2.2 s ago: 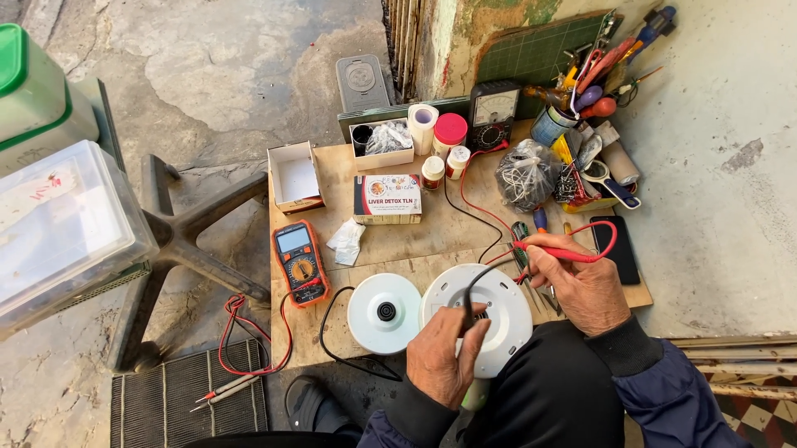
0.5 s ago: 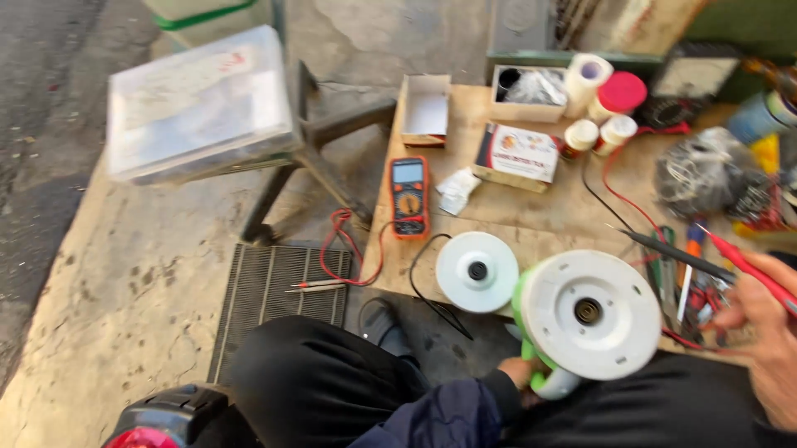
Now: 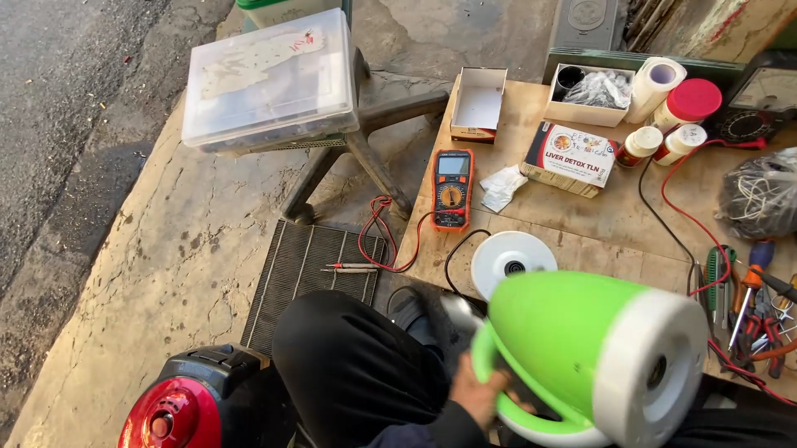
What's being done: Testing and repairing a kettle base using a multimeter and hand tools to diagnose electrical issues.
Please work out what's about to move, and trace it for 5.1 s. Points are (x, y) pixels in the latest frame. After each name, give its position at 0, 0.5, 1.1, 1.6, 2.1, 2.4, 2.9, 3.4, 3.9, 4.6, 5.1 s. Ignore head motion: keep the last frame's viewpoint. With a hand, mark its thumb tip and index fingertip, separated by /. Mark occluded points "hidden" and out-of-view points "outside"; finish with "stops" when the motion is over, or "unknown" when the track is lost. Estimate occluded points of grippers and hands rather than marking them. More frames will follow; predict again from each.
green and white electric kettle: (585, 355) (491, 292) (675, 329) (707, 336) (715, 332) (703, 328) (683, 321) (675, 320) (670, 320) (667, 317) (661, 321)
black multimeter probe: (756, 269) (755, 263) (758, 279) (764, 247) (780, 235) (770, 234) (750, 228) (745, 226) (737, 226) (729, 224) (718, 221)
left hand: (510, 373)/(490, 360) (498, 323)/(466, 274) (608, 319)/(583, 334) (687, 372)/(633, 371) (691, 384)/(641, 375) (682, 373)/(635, 372) (632, 358)/(612, 364) (633, 369)/(614, 362) (633, 359)/(603, 359) (621, 339)/(590, 354) (628, 363)/(595, 361)

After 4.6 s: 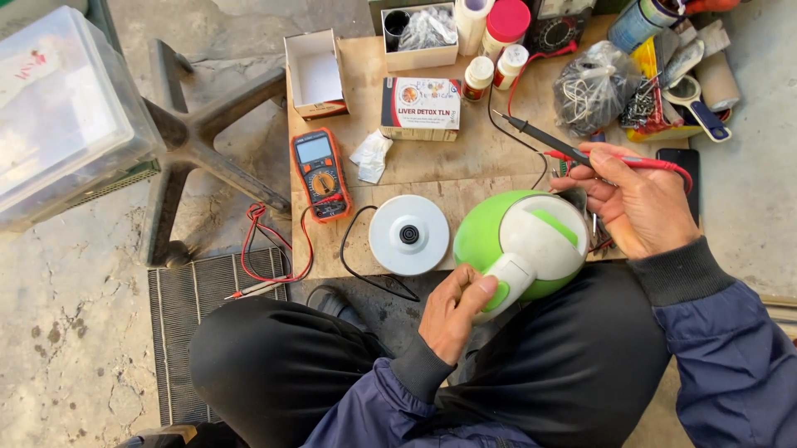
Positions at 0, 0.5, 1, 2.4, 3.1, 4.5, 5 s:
green and white electric kettle: (521, 246) (519, 249) (518, 250) (480, 174) (502, 150) (509, 144) (484, 190)
red multimeter probe: (610, 161) (608, 162) (605, 159) (615, 137) (583, 36) (706, 9) (731, 168)
black multimeter probe: (548, 141) (541, 140) (542, 141) (574, 122) (566, 110) (631, 103) (694, 241)
left hand: (490, 282)/(472, 304) (502, 300)/(480, 306) (495, 306)/(486, 305) (392, 199)/(430, 226) (436, 184)/(460, 209) (482, 197)/(474, 169) (442, 213)/(444, 207)
right hand: (594, 155)/(581, 148) (590, 158)/(579, 150) (588, 155)/(577, 151) (610, 123)/(592, 126) (567, 42)/(569, 49) outside/(669, 6) (755, 90)/(712, 105)

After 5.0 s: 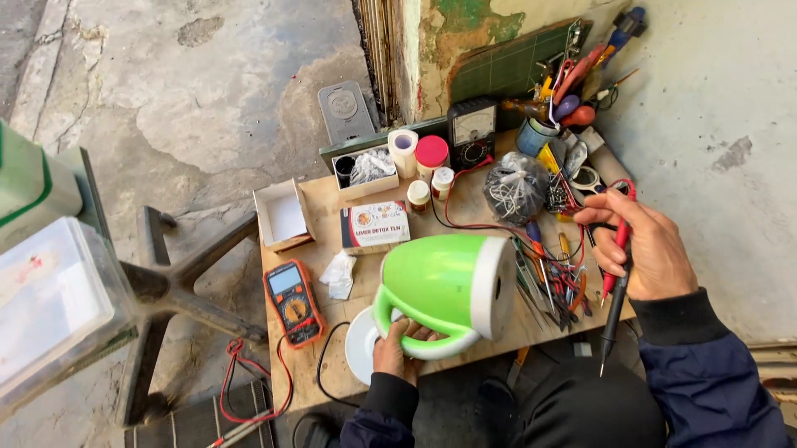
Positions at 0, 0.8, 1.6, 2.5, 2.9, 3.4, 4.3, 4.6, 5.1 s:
green and white electric kettle: (442, 291) (498, 303) (473, 317) stops
red multimeter probe: (618, 251) (552, 247) (498, 290) (514, 306) (501, 302) (508, 296) (512, 295) stops
black multimeter probe: (614, 317) (526, 282) (494, 308) (423, 301) (422, 299) (429, 300) (435, 301) stops
left hand: (407, 320)/(411, 313) (452, 353)/(454, 355) (486, 342)/(468, 313) (444, 313)/(433, 301) (442, 307)/(431, 299) (453, 308)/(441, 299) (456, 308)/(446, 301) stops
right hand: (609, 193)/(586, 206) (581, 199)/(552, 205) (493, 266)/(491, 262) (533, 286)/(521, 296) (482, 301)/(487, 300) (489, 301)/(485, 301) (489, 298)/(485, 300) (488, 297)/(486, 297) (492, 297)/(494, 306)

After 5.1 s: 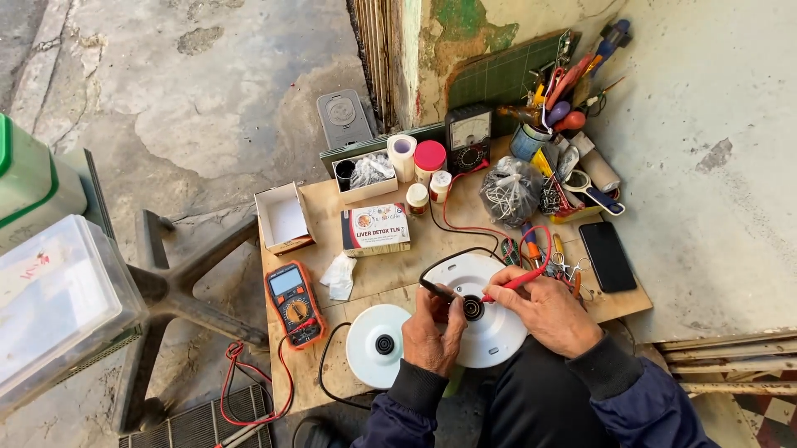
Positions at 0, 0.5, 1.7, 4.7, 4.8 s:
green and white electric kettle: (474, 310) (474, 310) (477, 307) (173, 390) (168, 388)
black multimeter probe: (438, 290) (468, 291) hidden hidden hidden
left hand: (460, 302)/(451, 296) (469, 302)/(467, 283) (437, 310)/(404, 285) outside/(113, 447) outside/(106, 447)
right hand: (491, 289)/(493, 298) (483, 306)/(465, 273) (639, 409)/(633, 403) (534, 273)/(524, 266) (536, 275)/(528, 267)

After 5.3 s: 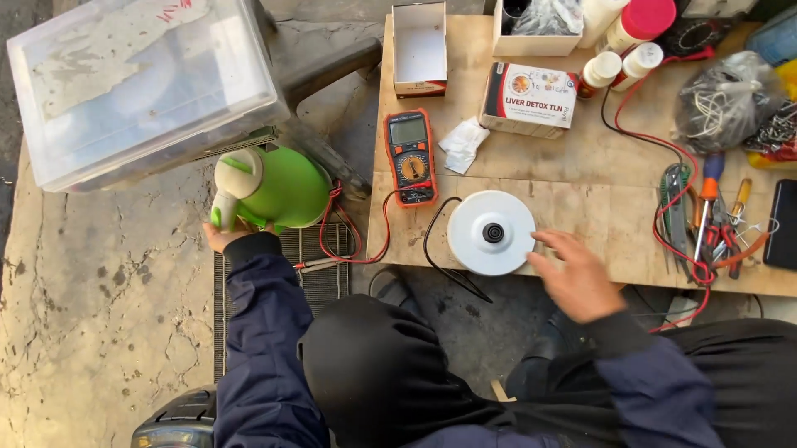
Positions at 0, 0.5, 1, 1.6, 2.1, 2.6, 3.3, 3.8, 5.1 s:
round white kettle power base with cord: (492, 233) (491, 231) (523, 245) (549, 235) (514, 194) (537, 207) (514, 214) stops
orange and blue handled screwdriver: (709, 188) (709, 188) (709, 188) (709, 188) (709, 188) (709, 188) (723, 175) (754, 203) (537, 218)
left hand: (207, 225)/(225, 210) (210, 219)/(225, 216) (246, 304)/(266, 282) (508, 216)/(503, 231) (478, 202)/(481, 197) (552, 225)/(517, 211) (514, 226)/(496, 213) (519, 225)/(497, 226) (523, 228)/(504, 228)
right hand: (534, 254)/(537, 234) (486, 239)/(495, 222) (544, 237)/(526, 226) (593, 200)/(578, 205) outside (727, 270)/(724, 268) (702, 174)/(736, 181) (782, 219)/outside (541, 215)/(563, 202)

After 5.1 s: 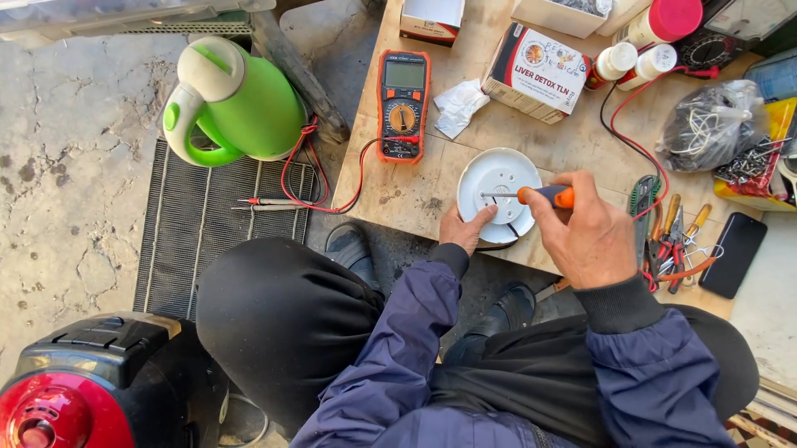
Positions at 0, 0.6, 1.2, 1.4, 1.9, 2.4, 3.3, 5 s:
orange and blue handled screwdriver: (532, 195) (521, 204) (512, 211) (518, 209) (521, 197) (532, 197) (593, 214) (699, 204)
left hand: (503, 208)/(482, 205) (499, 210)/(481, 203) (502, 209)/(482, 205) (503, 208)/(482, 203) (506, 208)/(482, 203) (507, 206)/(480, 199) (494, 205)/(471, 186) (503, 194)/(466, 192)
right hand: (534, 194)/(560, 185) (531, 218)/(531, 196) (529, 222)/(516, 214) (532, 223)/(524, 213) (517, 200)/(525, 177) (522, 183)/(543, 175) (563, 215)/(568, 219) outside

